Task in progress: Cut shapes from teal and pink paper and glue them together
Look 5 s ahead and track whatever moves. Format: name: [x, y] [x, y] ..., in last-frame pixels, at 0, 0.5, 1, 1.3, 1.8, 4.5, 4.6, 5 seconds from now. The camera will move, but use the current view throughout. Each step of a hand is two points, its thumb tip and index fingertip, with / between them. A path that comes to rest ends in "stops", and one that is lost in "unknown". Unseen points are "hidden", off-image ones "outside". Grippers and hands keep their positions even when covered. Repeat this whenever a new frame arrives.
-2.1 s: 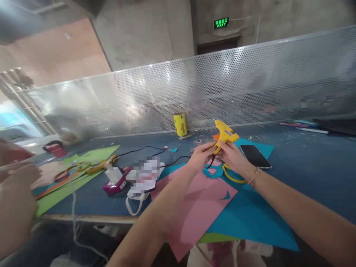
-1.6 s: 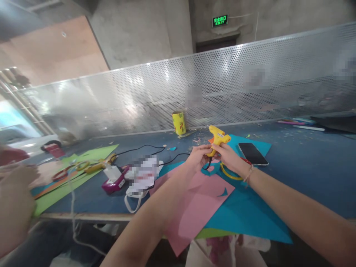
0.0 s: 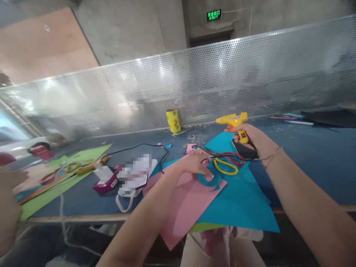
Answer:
yellow hot glue gun: [235, 121] [232, 123] [223, 132] [222, 133] [215, 139] hidden [205, 153] [211, 143]
teal paper circle with pink center: [210, 179] [210, 179] [210, 179] [210, 179] [210, 179] [191, 179] [191, 179] [199, 166]
left hand: [212, 177]/[211, 164] [202, 158]/[207, 158] [206, 169]/[205, 163] [209, 165]/[207, 163] [212, 170]/[202, 168] [195, 175]/[193, 173] [195, 174]/[193, 172] [199, 162]/[196, 162]
right hand: [233, 130]/[231, 128] [228, 135]/[226, 132] [223, 144]/[224, 144] [222, 145]/[222, 144] [215, 147]/[213, 145] unknown

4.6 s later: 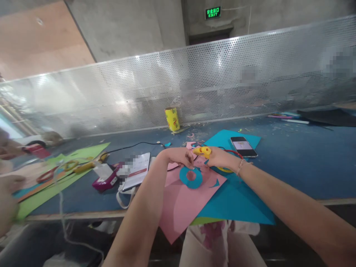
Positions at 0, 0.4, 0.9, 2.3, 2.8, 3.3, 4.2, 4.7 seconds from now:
yellow hot glue gun: [204, 151] [210, 141] [215, 134] stops
teal paper circle with pink center: [191, 177] [198, 164] [203, 150] [203, 147] stops
left hand: [194, 171]/[192, 169] [198, 159]/[196, 159] [203, 143]/[200, 145] [202, 141]/[200, 141] [208, 144]/[206, 147] [206, 145]/[202, 149] [206, 146]/[206, 149] [208, 144]/[206, 147]
right hand: [208, 165]/[197, 154] [209, 155]/[205, 151] [211, 148]/[210, 143] [206, 147]/[209, 141] [209, 145]/[211, 140] [210, 145]/[210, 139] [209, 147]/[207, 138] [208, 146]/[207, 137]

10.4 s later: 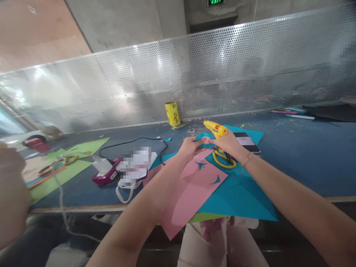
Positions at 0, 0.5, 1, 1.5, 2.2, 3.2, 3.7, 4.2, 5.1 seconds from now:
yellow hot glue gun: [216, 129] [218, 127] [219, 126] [218, 127] [216, 128] [218, 127] [219, 126] [220, 126] [224, 124]
left hand: [209, 139]/[208, 140] [210, 140]/[209, 141] [211, 141]/[209, 142] [210, 140]/[208, 141] [210, 139]/[208, 139] [212, 142]/[210, 141] [210, 138]/[208, 140] [209, 139]/[208, 139] [202, 138]/[199, 142]
right hand: [208, 142]/[211, 135] [209, 138]/[213, 132] [210, 137]/[213, 132] [210, 138]/[214, 132] [206, 140]/[211, 133] [209, 139]/[213, 132] [210, 138]/[214, 133] [209, 139]/[214, 134] [214, 134]/[218, 133]

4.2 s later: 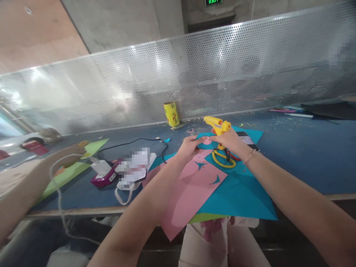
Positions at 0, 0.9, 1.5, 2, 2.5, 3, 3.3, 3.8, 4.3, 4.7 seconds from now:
yellow hot glue gun: [219, 125] [223, 124] [227, 123] [248, 122] [216, 136] [212, 140] [214, 134] stops
teal paper circle with pink center: [206, 141] [199, 141] [196, 139] [197, 140] [195, 138] [193, 138] [191, 135] stops
left hand: [208, 139]/[208, 139] [202, 138]/[198, 142] [198, 136]/[195, 139] [199, 137]/[196, 139] [196, 135]/[195, 138] [195, 135]/[195, 137] [190, 131]/[189, 134] [192, 132]/[191, 135] stops
right hand: [208, 138]/[213, 133] [213, 133]/[217, 133] [218, 128]/[220, 129] [241, 120]/[243, 123] [217, 142]/[220, 142] [214, 146]/[217, 146] [211, 143]/[211, 144] [210, 143]/[209, 143] [211, 143]/[213, 143] [213, 143]/[217, 144]

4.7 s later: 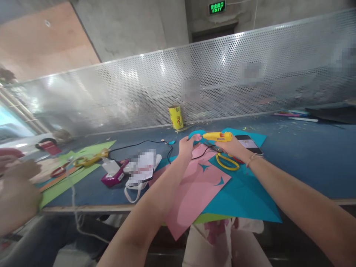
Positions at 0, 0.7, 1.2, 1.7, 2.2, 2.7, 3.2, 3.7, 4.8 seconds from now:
teal paper circle with pink center: [197, 137] [197, 138] [198, 138] [199, 139] [202, 144] [203, 144] [202, 145] [202, 145] [206, 145]
left hand: [198, 134]/[198, 137] [197, 135]/[197, 137] [200, 138]/[198, 138] [201, 139]/[200, 140] [202, 145]/[205, 142] [202, 144]/[204, 143] [203, 146]/[204, 144] [203, 146]/[203, 144] [208, 145]/[207, 143]

